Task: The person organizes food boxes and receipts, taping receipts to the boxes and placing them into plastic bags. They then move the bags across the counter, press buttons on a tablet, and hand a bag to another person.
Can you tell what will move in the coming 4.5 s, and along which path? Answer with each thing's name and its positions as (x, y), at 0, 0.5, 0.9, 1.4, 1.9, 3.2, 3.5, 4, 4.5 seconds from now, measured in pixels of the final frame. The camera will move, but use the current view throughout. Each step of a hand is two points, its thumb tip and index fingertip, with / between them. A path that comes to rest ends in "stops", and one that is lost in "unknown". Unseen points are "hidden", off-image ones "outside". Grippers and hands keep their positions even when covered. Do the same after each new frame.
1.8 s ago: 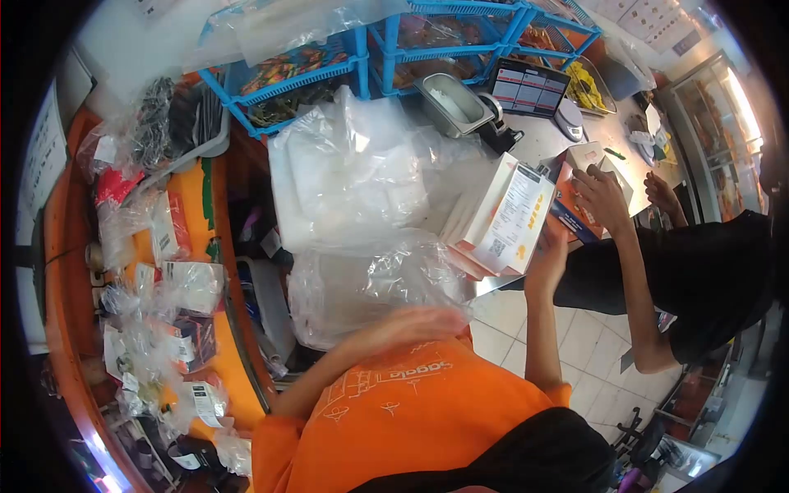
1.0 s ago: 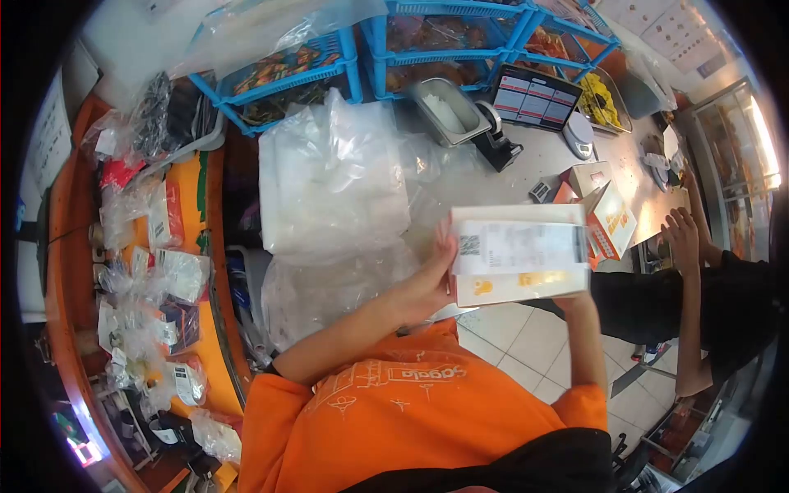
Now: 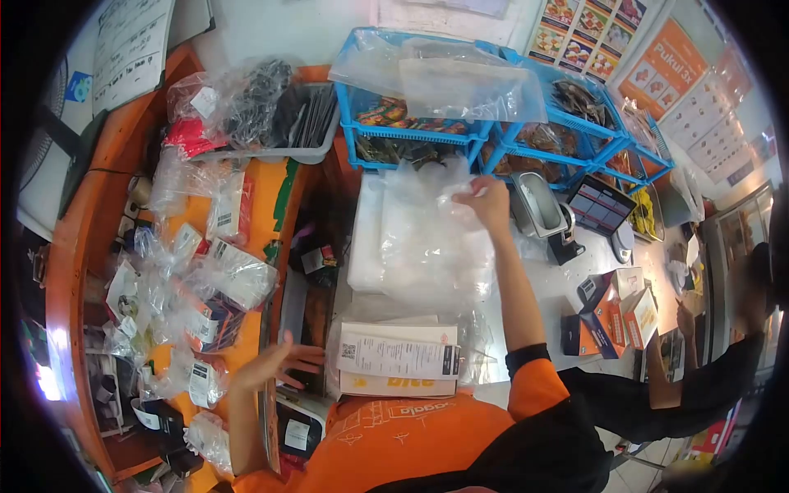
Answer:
stack of white food boxes with receipt: (397, 359) (397, 359) (397, 359) (397, 359) (397, 359) (397, 359) (466, 349) (477, 347) (461, 351)
clear plastic bag: (425, 290) (416, 278) (423, 287) (441, 318) (337, 353) (457, 359) (460, 365) (491, 342) (479, 358)
left hand: (297, 328)/(324, 343) (396, 198)/(391, 193) (411, 173)/(406, 169) (313, 286)/(312, 261) (288, 382)/(279, 350) (440, 358)/(427, 301) (493, 377)/(519, 341) (521, 355)/(517, 331) (496, 358)/(488, 340)
right hand: (458, 197)/(470, 192) (474, 192)/(483, 185) (487, 227)/(491, 227) (479, 200)/(460, 178) (319, 370)/(316, 362) (468, 359)/(466, 355) (447, 388)/(422, 371) (533, 201)/(533, 199) (603, 225)/(601, 226)

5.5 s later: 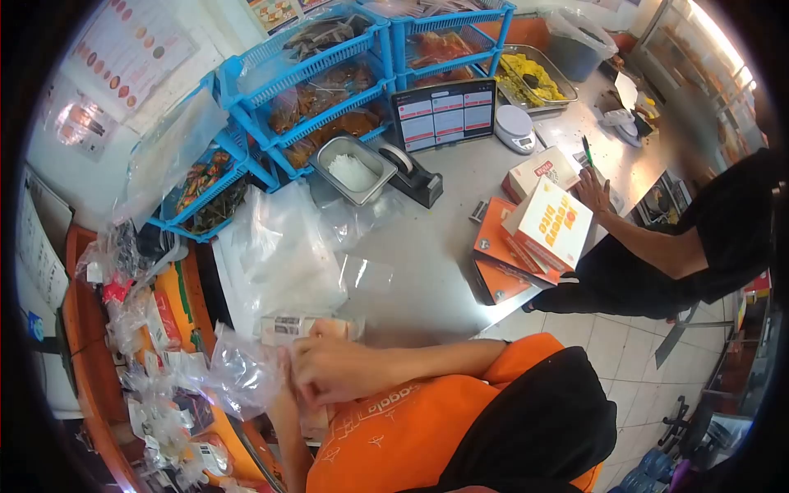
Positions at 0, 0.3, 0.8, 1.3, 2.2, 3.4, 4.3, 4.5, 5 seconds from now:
stack of white food boxes with receipt: (308, 351) (308, 359) (306, 358) (302, 358) (304, 369) (300, 374) stops
clear plastic bag: (271, 364) (289, 388) (299, 398) (304, 401) (282, 411) (280, 390) stops
clear plastic bag: hidden hidden hidden hidden hidden (285, 253) (267, 244) (258, 260) (293, 219)
left hand: (274, 354)/(277, 351) (282, 375)/(277, 370) (294, 389)/(273, 382) (276, 395)/(262, 402) (304, 393)/(289, 394) (243, 290)/(246, 278) (250, 278)/(229, 264) (237, 343)/(220, 334) (220, 423)/(209, 418)
right hand: (315, 396)/(321, 391) (289, 383)/(307, 390) (318, 406)/(317, 400) (294, 399)/(309, 398) (305, 408)/(303, 376) (275, 213)/(267, 201) (297, 281)/(289, 280) (297, 266)/(293, 264) (310, 253)/(298, 253)

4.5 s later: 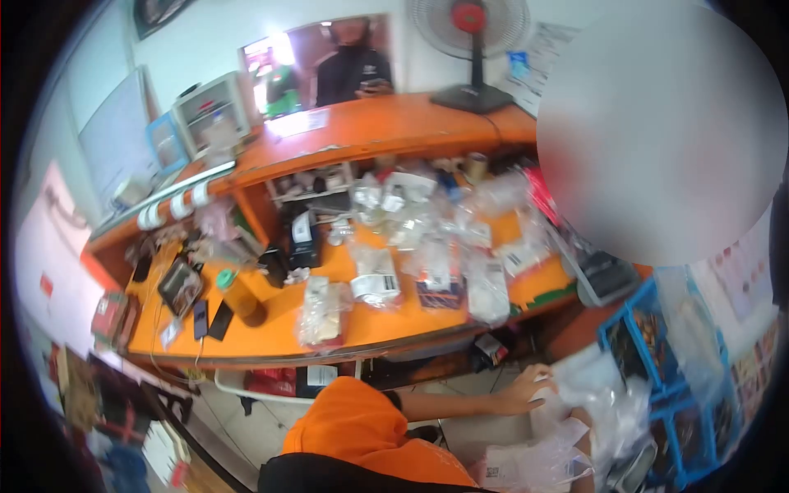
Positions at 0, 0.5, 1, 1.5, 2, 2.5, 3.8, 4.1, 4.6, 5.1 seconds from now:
stack of white food boxes with receipt: (524, 470) (524, 470) (524, 470) (524, 470) (524, 470) (525, 404) hidden (280, 107) hidden hidden
clear plastic bag: (533, 462) (533, 462) (533, 462) (533, 462) (533, 462) (523, 384) hidden (283, 108) hidden hidden
clear plastic bag: (592, 407) (591, 402) (590, 425) (555, 395) (376, 385) (319, 377) hidden (318, 283) (483, 475) outside
left hand: (543, 401)/(556, 386) (481, 384)/(491, 376) (583, 412)/(604, 339) (471, 361)/(500, 349) (319, 308)/(311, 304) (341, 373)/(338, 370) unknown
right hand: (563, 421)/(564, 414) (559, 417)/(561, 405) (661, 352)/(647, 347) (740, 356)/(733, 345) (609, 457)/(624, 422) (614, 289)/(606, 265) unknown

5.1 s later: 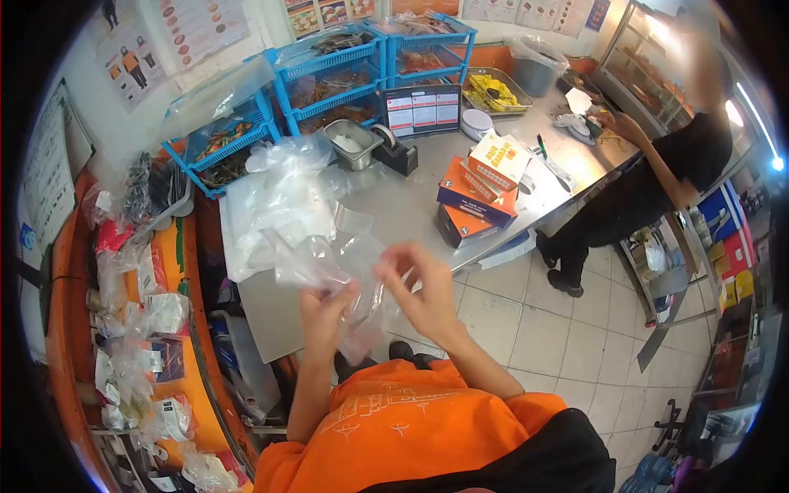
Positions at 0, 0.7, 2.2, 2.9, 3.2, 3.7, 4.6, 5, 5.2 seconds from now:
clear plastic bag: (339, 277) (373, 307) (349, 280) (370, 254) (375, 242) (366, 242) (369, 229) stops
small white box with yellow lettering: (501, 157) (501, 157) (501, 157) (388, 239) (388, 225) (388, 225) hidden hidden hidden
small white box with yellow lettering: (486, 177) (486, 177) (486, 177) (486, 177) (482, 167) (391, 231) (401, 215) stops
left hand: (353, 282)/(353, 281) (259, 305)/(236, 292) (307, 307)/(280, 254) (349, 295)/(311, 250) (339, 295)/(321, 238) (309, 285)/(298, 226) (347, 258)/(319, 222) (483, 213)/(484, 202) (465, 219)/(460, 200)
right hand: (379, 269)/(391, 254) (476, 323)/(501, 305) (389, 278)/(376, 262) (401, 258)/(364, 234) (469, 182)/(475, 132) (412, 245)/(390, 208) (487, 218)/(452, 180) (415, 151)/(415, 153) (412, 145)/(411, 149)

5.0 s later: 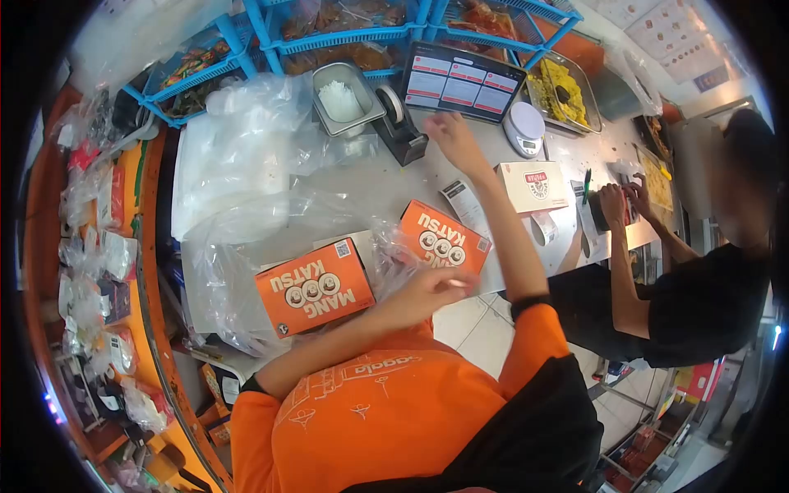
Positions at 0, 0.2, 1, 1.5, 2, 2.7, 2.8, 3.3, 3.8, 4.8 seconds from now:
clear plastic bag: (296, 271) (296, 271) (296, 271) (296, 271) (296, 271) (296, 271) (296, 271) (296, 271) (307, 271) (301, 223)
orange Mang Katsu box: (444, 242) (441, 246) (451, 249) (441, 255) (443, 255) (453, 244) (453, 244) (452, 245) (456, 227) (290, 292)
white paper receipt: (464, 203) (464, 203) (457, 184) (446, 252) (433, 239) (451, 246) (454, 246) (457, 248) (467, 193) (291, 291)
left hand: (460, 304)/(472, 283) (440, 281)/(447, 252) (451, 234)/(470, 210) (471, 307)/(484, 294) (446, 282)/(464, 257) (450, 285)/(473, 263) (456, 285)/(476, 253) (460, 278)/(466, 234) (241, 330)/(224, 280) (252, 94)/(256, 89)
right hand: (424, 146)/(423, 144) (422, 135)/(419, 139) (454, 177)/(449, 169) (421, 216)/(414, 203) (421, 197)/(419, 176) (441, 166)/(443, 167) (476, 195)/(472, 204) (477, 288)/(490, 286) (440, 243)/(458, 165) (292, 67)/(300, 69)

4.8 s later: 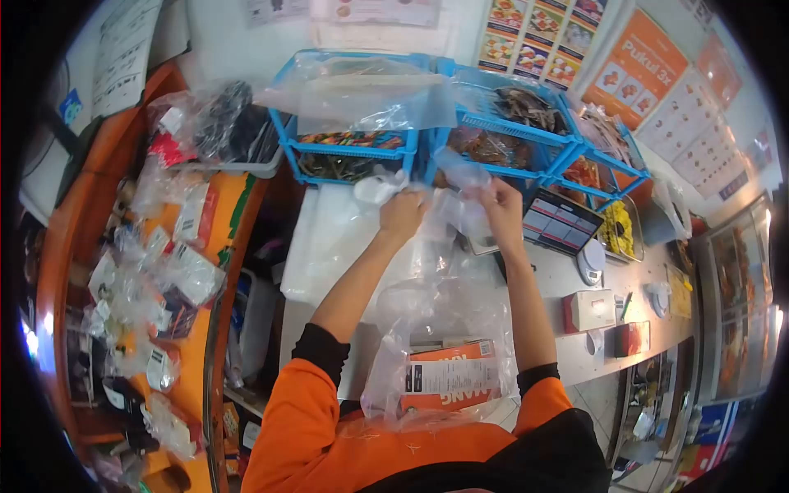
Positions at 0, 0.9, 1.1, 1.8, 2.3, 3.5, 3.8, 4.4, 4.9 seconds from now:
clear plastic bag: (438, 320) (397, 380) (395, 395) (426, 364) (449, 379) (367, 349) (366, 347) (364, 365) (370, 368)
orange Mang Katsu box: (450, 376) (450, 376) (450, 376) (481, 379) (520, 360) (430, 358) (437, 350) (431, 354) (434, 364)
white paper receipt: (446, 376) (446, 376) (446, 376) (493, 372) (525, 368) (417, 346) (429, 327) (431, 332) (435, 338)
left hand: (423, 199)/(425, 194) (351, 414)/(357, 350) (317, 439)/(296, 402) (457, 381)/(452, 335) (516, 380)/(520, 364) (416, 337)/(411, 340) (410, 349)/(391, 345) (394, 378)/(388, 360) (396, 372)/(381, 357)
right hand: (476, 196)/(481, 200) (382, 415)/(380, 412) (495, 415)/(472, 393) (462, 385)/(452, 354) (554, 250)/(553, 240) (497, 289)/(494, 283) (422, 398)/(429, 393) (438, 369)/(442, 361) (448, 376)/(449, 371)

